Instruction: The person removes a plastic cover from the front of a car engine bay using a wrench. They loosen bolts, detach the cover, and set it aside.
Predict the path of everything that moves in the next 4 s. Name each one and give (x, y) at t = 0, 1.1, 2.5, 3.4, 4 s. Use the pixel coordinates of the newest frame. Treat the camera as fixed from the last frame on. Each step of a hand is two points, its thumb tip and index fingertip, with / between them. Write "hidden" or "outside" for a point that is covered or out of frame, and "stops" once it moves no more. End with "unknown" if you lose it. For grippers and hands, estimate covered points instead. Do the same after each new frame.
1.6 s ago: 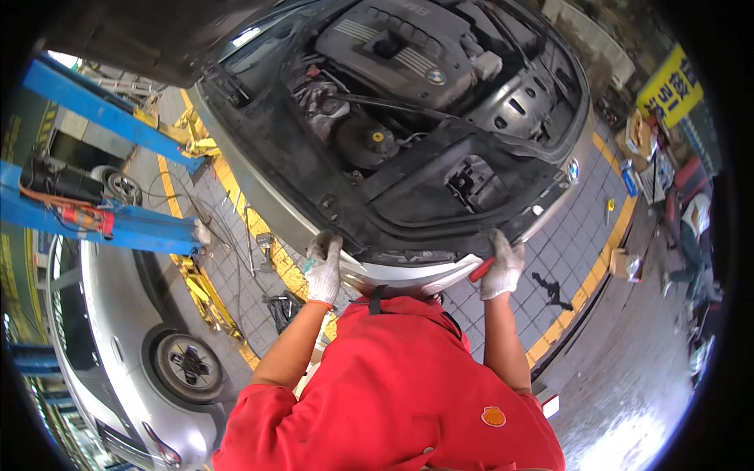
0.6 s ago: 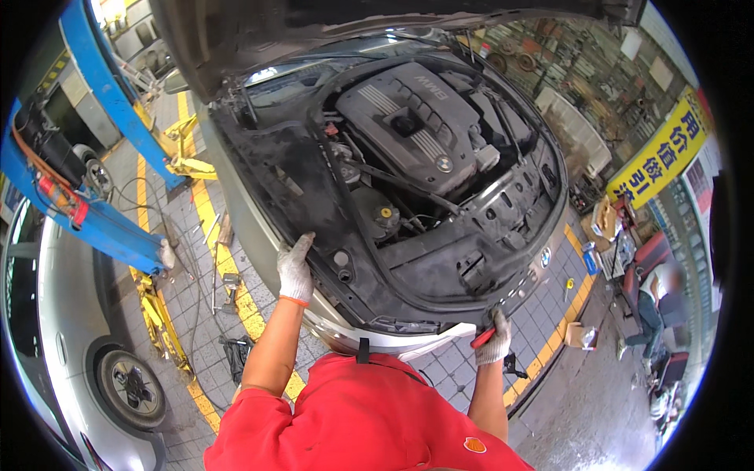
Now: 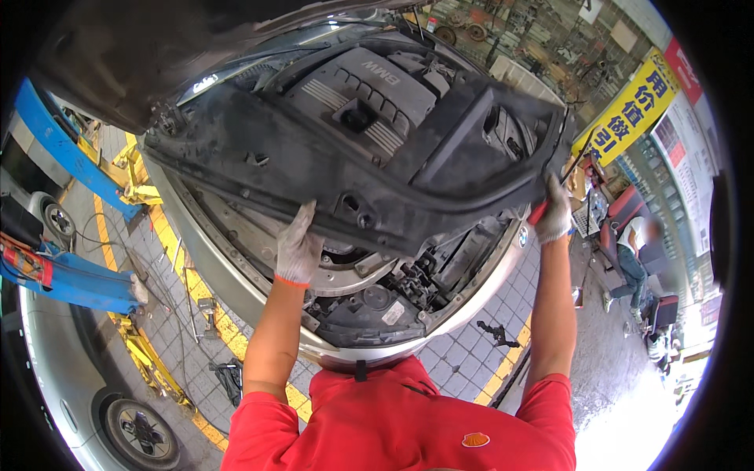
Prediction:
black L-shaped plastic cover: (348, 183) (326, 63) (351, 147) (357, 263) (349, 255)
red-handled metal pry tool: (562, 179) (473, 266) (490, 239) (413, 240) hidden
long black rubber seal strip: (395, 186) (352, 22) (355, 97) (334, 215) (327, 207)
left hand: (307, 216)/(312, 199) (360, 62)/(363, 68) (336, 199)/(336, 188) (313, 326)/(309, 313) (303, 315)/(303, 303)
right hand: (554, 177)/(548, 169) (469, 277)/(464, 276) (477, 253)/(475, 245) (397, 264)/(394, 258) (375, 227)/(371, 212)

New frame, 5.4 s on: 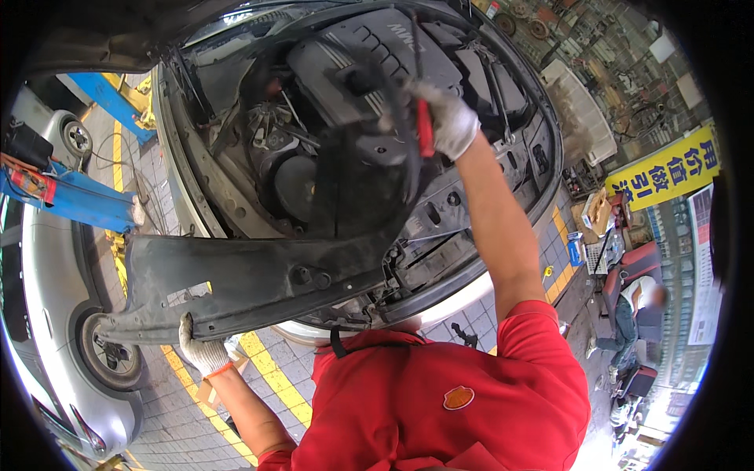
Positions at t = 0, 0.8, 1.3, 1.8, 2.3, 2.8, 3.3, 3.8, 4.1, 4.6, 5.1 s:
black L-shaped plastic cover: (289, 265) (298, 293) (288, 285) (268, 343) (177, 338) (170, 361) (206, 393) (191, 341) stops
red-handled metal pry tool: (421, 85) (386, 254) (546, 136) (500, 152) (417, 221) (331, 268) (329, 303) (370, 345) (383, 304) (435, 280) (518, 308)
long black rubber seal strip: (383, 82) (319, 204) (423, 58) (376, 106) (334, 175) (288, 213) (280, 224) (289, 225) stops
left hand: (184, 320)/(185, 311) (195, 320)/(198, 311) (185, 331)/(188, 321) (152, 370)/(154, 356) (132, 431)/(131, 420) (176, 434)/(174, 426) (201, 416)/(199, 407) (229, 400)/(235, 393) (216, 349)/(218, 346) (345, 293)/(340, 278) (428, 292)/(409, 275)
right hand: (413, 88)/(398, 96) (393, 255)/(394, 241) (555, 108)/(547, 109) (487, 139)/(477, 141) (413, 242)/(410, 234) (319, 272)/(322, 269) (315, 300)/(321, 297) (345, 324)/(351, 322) (371, 314)/(375, 311) (427, 293)/(425, 293) (518, 304)/(510, 302)

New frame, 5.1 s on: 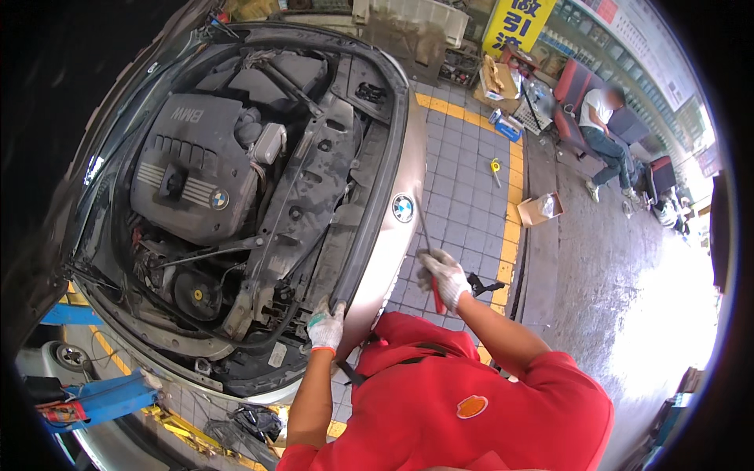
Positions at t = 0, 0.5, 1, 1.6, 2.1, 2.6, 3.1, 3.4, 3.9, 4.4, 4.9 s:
red-handled metal pry tool: (430, 259) (478, 219) (517, 168) (512, 119) (446, 85) (395, 74) (381, 81) (372, 79) (365, 69) (366, 75) (369, 76)
left hand: (341, 304)/(322, 299) (337, 285)/(322, 296) (367, 203)/(348, 215) (368, 124)/(357, 140) (368, 118)/(355, 140) (360, 119)/(355, 142) (361, 116)/(356, 138) (363, 115)/(361, 132) (366, 117)/(363, 130) (363, 112)/(358, 126) (352, 85)/(359, 95)
right hand: (423, 259)/(419, 259) (475, 225)/(471, 224) (514, 171)/(509, 172) (510, 119)/(506, 123) (454, 85)/(449, 92) (416, 71)/(410, 78) (402, 71)/(396, 75) (391, 69)/(383, 72) (378, 56)/(373, 60) (384, 65)/(375, 71) (394, 64)/(386, 70)

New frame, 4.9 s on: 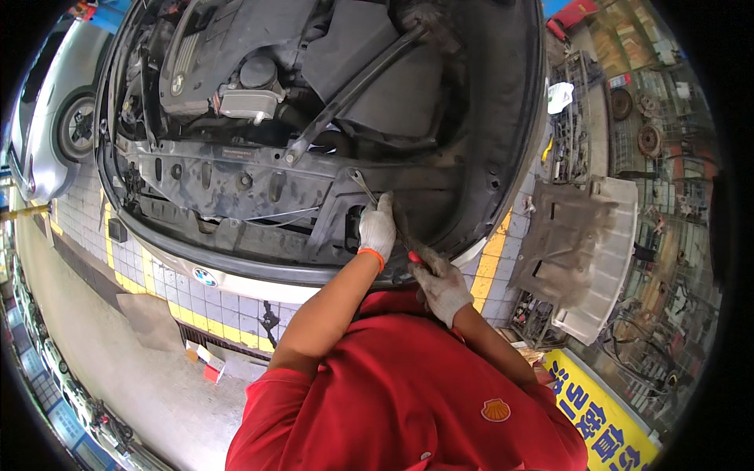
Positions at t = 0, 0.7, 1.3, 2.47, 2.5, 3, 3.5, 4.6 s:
red-handled metal pry tool: (394, 225) (401, 217) (362, 220) (480, 194) (478, 191) (486, 174) (446, 159) (459, 147)
black L-shaped plastic cover: (471, 183) (473, 183) (472, 181) (489, 177) (486, 176) (491, 168) (485, 167) (487, 153)
left hand: (387, 193)/(387, 202) (385, 197)/(381, 193) (354, 203)/(348, 199) (363, 211)/(350, 209) (363, 213)/(351, 211) (383, 238)/(370, 229) (389, 242)/(376, 228) (393, 233)/(374, 215)
right hand: (414, 272)/(413, 252) (442, 267)/(423, 246) (397, 239)/(391, 223) (481, 234)/(485, 224) (481, 233)/(484, 223) (472, 219)/(477, 206) (444, 201)/(446, 183) (457, 185)/(464, 160)

